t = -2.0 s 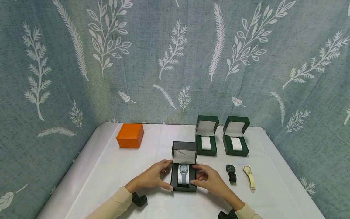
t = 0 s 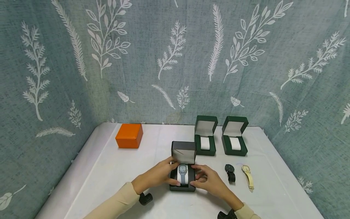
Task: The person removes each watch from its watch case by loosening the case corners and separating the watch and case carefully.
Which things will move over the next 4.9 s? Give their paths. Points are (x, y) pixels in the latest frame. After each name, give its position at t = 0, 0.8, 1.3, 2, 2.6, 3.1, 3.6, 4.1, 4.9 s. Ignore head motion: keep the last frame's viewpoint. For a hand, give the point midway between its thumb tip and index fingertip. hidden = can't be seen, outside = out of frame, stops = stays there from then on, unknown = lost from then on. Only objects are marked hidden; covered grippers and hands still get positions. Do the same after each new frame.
right hand: (186, 173) (187, 174) (186, 174) (183, 169) (177, 170) stops

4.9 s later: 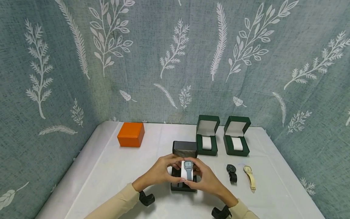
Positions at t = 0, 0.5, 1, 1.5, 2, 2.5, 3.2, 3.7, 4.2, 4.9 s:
light blue watch: (189, 168) (189, 167) (191, 169) (204, 166) (209, 168) (210, 168) (211, 169) (212, 169) stops
right hand: (180, 168) (181, 168) (184, 170) (197, 167) (202, 169) (204, 168) (205, 168) (207, 166) (208, 165) (210, 165)

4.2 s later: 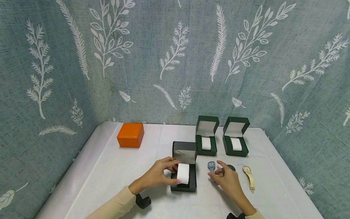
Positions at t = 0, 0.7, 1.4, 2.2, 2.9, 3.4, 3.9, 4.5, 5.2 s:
right hand: (208, 166) (210, 166) (198, 168) (188, 173) stops

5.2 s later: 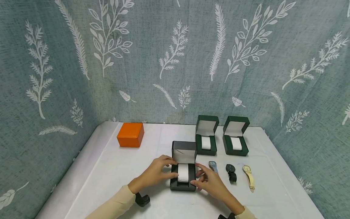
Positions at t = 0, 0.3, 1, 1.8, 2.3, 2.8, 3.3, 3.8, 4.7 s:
black watch box: (183, 167) (183, 167) (184, 167) (180, 154) (177, 141) (177, 135) stops
white watch cushion: (183, 173) (183, 173) (183, 173) (179, 160) (176, 147) (176, 141) stops
left hand: (174, 169) (167, 170) (169, 173) (166, 160) (164, 147) (165, 142) (163, 141) (164, 141) (161, 149)
right hand: (188, 171) (188, 174) (189, 177) (184, 165) (180, 150) (180, 144) (177, 144) (177, 144) (180, 147)

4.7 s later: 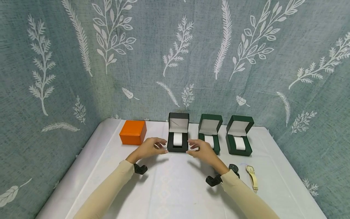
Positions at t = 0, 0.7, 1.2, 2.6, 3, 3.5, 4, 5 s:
left hand: (163, 147) (168, 167) (171, 175) (128, 137) (120, 133) (118, 133) (120, 134) (121, 135)
right hand: (182, 146) (186, 168) (188, 175) (160, 156) (150, 153) (146, 148) (140, 144) (138, 142)

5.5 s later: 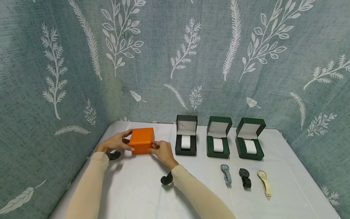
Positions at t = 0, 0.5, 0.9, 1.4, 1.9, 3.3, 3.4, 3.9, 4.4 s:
orange watch box: (142, 141) (142, 144) (146, 147) (155, 153) (168, 160) (187, 179) stops
left hand: (130, 138) (130, 141) (133, 144) (144, 150) (156, 157) (175, 176) (175, 176) (174, 177) (172, 177)
right hand: (146, 145) (147, 147) (152, 151) (161, 159) (174, 167) (193, 189) (194, 190) (196, 191) (194, 179)

